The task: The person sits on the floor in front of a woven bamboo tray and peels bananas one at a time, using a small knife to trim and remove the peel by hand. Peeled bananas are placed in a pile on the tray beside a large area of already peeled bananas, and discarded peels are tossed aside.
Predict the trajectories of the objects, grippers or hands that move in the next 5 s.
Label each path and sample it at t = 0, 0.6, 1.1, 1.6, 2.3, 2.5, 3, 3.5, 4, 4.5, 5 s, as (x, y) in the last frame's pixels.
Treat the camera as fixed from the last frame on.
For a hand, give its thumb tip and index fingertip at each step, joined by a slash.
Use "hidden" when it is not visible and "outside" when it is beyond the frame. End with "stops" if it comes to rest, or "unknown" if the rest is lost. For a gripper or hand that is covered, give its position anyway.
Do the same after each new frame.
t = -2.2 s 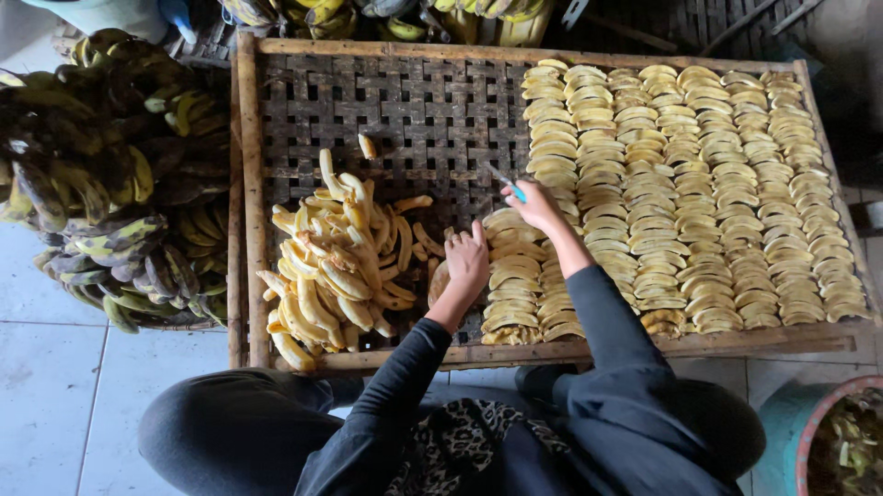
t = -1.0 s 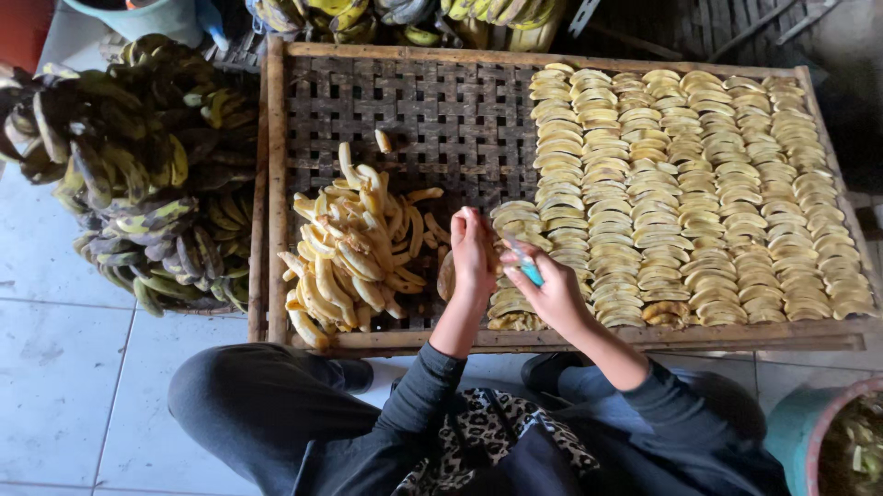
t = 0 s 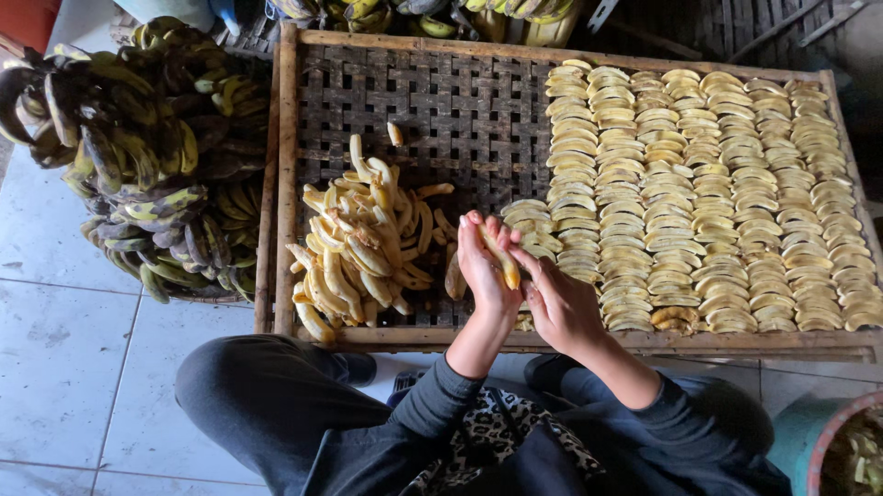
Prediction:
small knife with turquoise handle: hidden hidden hidden (536, 200) (504, 207) (480, 242) (539, 168) (534, 185) (499, 255) (465, 298) (457, 294)
peeled banana with orange tip: (499, 256) (505, 266) (507, 279) (473, 260) (454, 249) (453, 227) (524, 182) (524, 194) stops
pale peeled banana: hidden hidden hidden hidden hidden hidden hidden (455, 262) (456, 224) (430, 252) (428, 257)
left hand: (462, 222)/(479, 226) (487, 224)/(506, 215) (506, 238)/(533, 232) (476, 234)/(486, 234) (431, 238)/(445, 225) (454, 231)/(457, 216) (475, 266)/(456, 257) (464, 270)/(450, 256) (466, 237)/(445, 206) (389, 235)/(406, 216) (384, 241)/(402, 225)
right hand: (530, 284)/(518, 247) (525, 257)/(514, 225) (523, 269)/(511, 246) (517, 207)/(516, 200) (489, 227)/(502, 232) (471, 263)/(480, 268) (526, 180)/(525, 177) (528, 195)/(526, 190) (477, 259)/(479, 262) (476, 306)/(469, 277) (474, 305)/(463, 277)

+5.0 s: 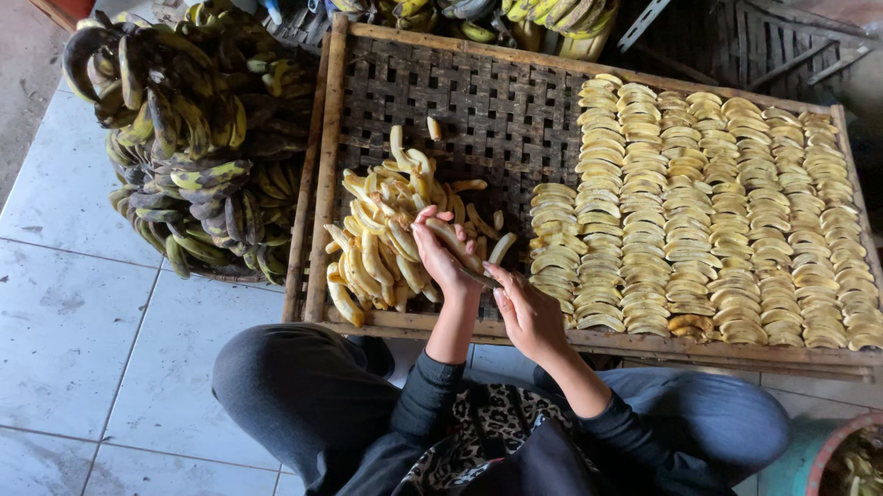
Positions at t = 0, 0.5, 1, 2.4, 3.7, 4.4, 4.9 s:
small knife with turquoise handle: (483, 280) hidden hidden (552, 204) (513, 194) (565, 161) (561, 161)
pale peeled banana: (454, 244) (471, 249) (489, 260) (486, 269) (467, 264) (551, 178) (546, 182)
long peeled banana: (499, 249) (499, 249) (499, 249) (499, 249) (499, 249) (506, 248) (517, 263)
left hand: (412, 225)/(431, 211) (438, 223)/(454, 214) (463, 228)/(477, 231) (488, 241)/(496, 227) (446, 239)/(457, 226) (498, 283)/(487, 257) (493, 282)/(492, 273)
right hand: (498, 291)/(490, 264) (504, 285)/(493, 251) (505, 266)/(498, 238) (537, 213)/(533, 206) (502, 203)/(500, 209) (553, 170)/(551, 167) (555, 167)/(550, 160)

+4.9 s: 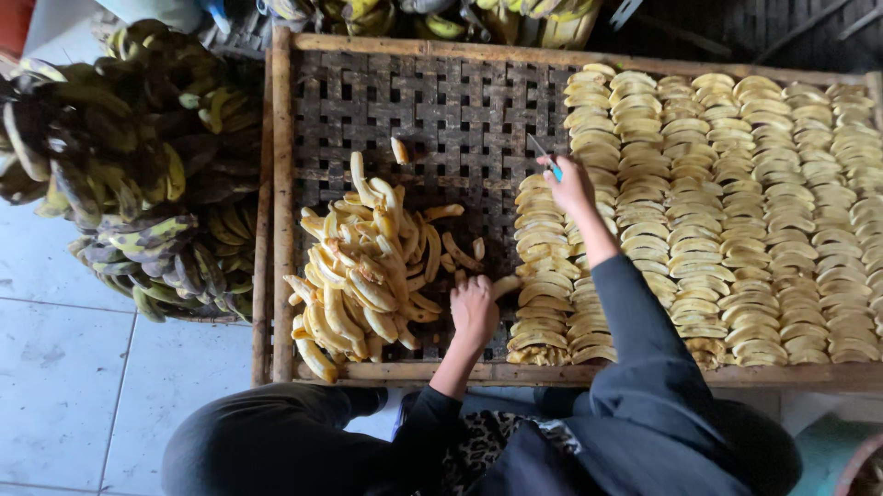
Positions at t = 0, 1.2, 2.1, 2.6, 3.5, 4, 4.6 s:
small knife with turquoise handle: (549, 161) (481, 362) (465, 364) hidden hidden (521, 238) (460, 242)
long peeled banana: (502, 287) (438, 302) (466, 344) (486, 352) (493, 333) (430, 320) (449, 311)
left hand: (484, 295)/(483, 286) (397, 270)/(405, 251) (405, 275)/(428, 280) (443, 273)/(458, 284) (466, 261)/(508, 239) (412, 261)/(425, 259) (462, 316)/(454, 290)
right hand: (543, 168)/(537, 160) (498, 373)/(481, 336) (503, 372)/(485, 342) (500, 337)/(491, 304) (516, 286)/(518, 256) (517, 248)/(530, 226) (462, 247)/(457, 222)

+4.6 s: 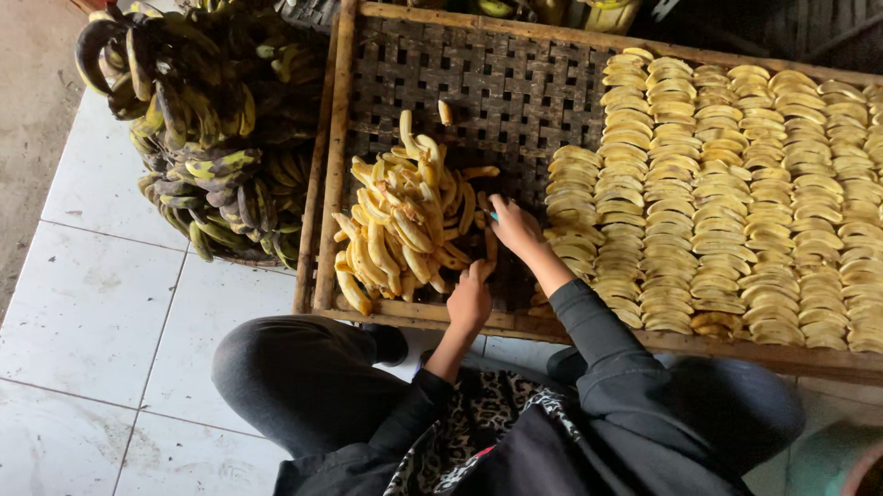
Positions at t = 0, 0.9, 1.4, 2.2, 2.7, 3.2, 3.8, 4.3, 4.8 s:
small knife with turquoise handle: (491, 215) (510, 268) (498, 293) (505, 253) (508, 232) (505, 235) (513, 254) (491, 281) (500, 269)
long peeled banana: (476, 273) (463, 287) (452, 299) stops
brownish peeled banana: (490, 245) (480, 232) (480, 259) (501, 271) (502, 262) hidden hidden hidden hidden
left hand: (486, 287)/(480, 261) (447, 213)/(456, 189) (445, 223)/(460, 220) (476, 231)/(491, 238) (470, 228)/(508, 213) (503, 296)/(509, 274) (460, 233)/(488, 218) (475, 235)/(491, 226) (480, 236)/(484, 240)
right hand: (493, 220)/(490, 195) (524, 284)/(520, 250) (511, 303)/(499, 271) (518, 274)/(509, 246) (526, 243)/(522, 218) (488, 239)/(509, 227) (489, 253)/(494, 256) (507, 290)/(497, 260) (509, 278)/(497, 251)

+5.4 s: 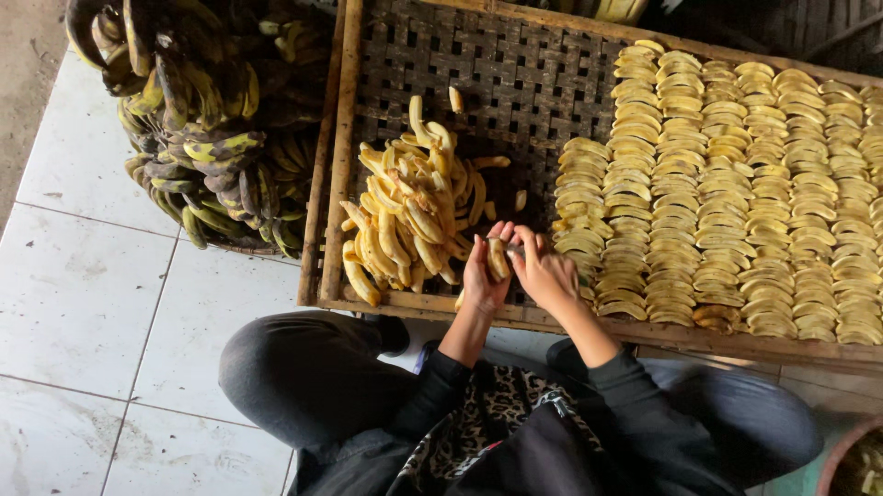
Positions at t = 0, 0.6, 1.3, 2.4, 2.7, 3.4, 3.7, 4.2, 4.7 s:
small knife with turquoise handle: (515, 249) (515, 191) (504, 147) (497, 160) (484, 119) (654, 219) (673, 259) (667, 278) (667, 278)
small peeled banana piece: (520, 200) (506, 177) (488, 150) (395, 57) stops
browned banana piece: hidden hidden hidden hidden (484, 137) (411, 62) stops
left hand: (476, 233)/(502, 219) (504, 250)/(489, 233) (449, 230)/(444, 223) (472, 238)/(473, 226) (472, 234)/(476, 222) (453, 195)/(444, 174) (424, 174)/(434, 168) (392, 172)/(398, 168) (380, 153)/(384, 149)
right hand: (514, 251)/(518, 227) (511, 199)/(525, 188) (478, 154)/(496, 147) (501, 180)/(500, 158) (479, 145)/(497, 145) (647, 220)/(666, 200) (667, 261)/(691, 242) (433, 190)/(431, 176) (382, 174)/(382, 167)

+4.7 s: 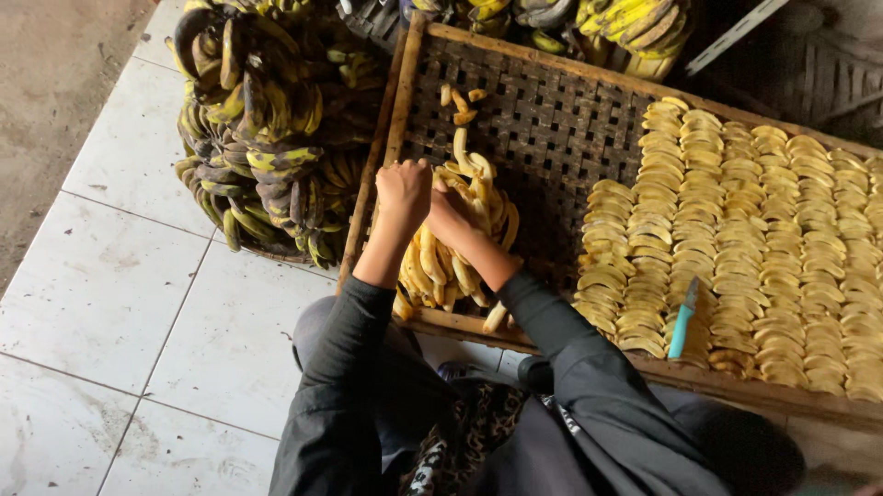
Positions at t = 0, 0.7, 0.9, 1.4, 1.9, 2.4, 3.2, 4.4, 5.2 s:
thin banana slice: hidden hidden hidden (475, 183) (600, 183) stops
thin banana slice: hidden hidden hidden hidden hidden hidden (448, 146) (583, 179) (594, 179)
left hand: (418, 178)/(421, 175) (407, 173)/(408, 167) (402, 189)/(405, 172) (423, 169)/(428, 160) (409, 226)/(411, 206) (423, 238)/(419, 217) (442, 232)/(443, 223) (443, 236)/(449, 229) (434, 241)/(438, 228)
right hand: (416, 198)/(416, 191) (397, 235)/(376, 213) (388, 233)/(387, 216) (458, 192)/(459, 181) (590, 175)/(591, 170) (581, 163)/(568, 157) (421, 143)/(431, 141) (583, 171)/(579, 167) (441, 169)/(449, 169)

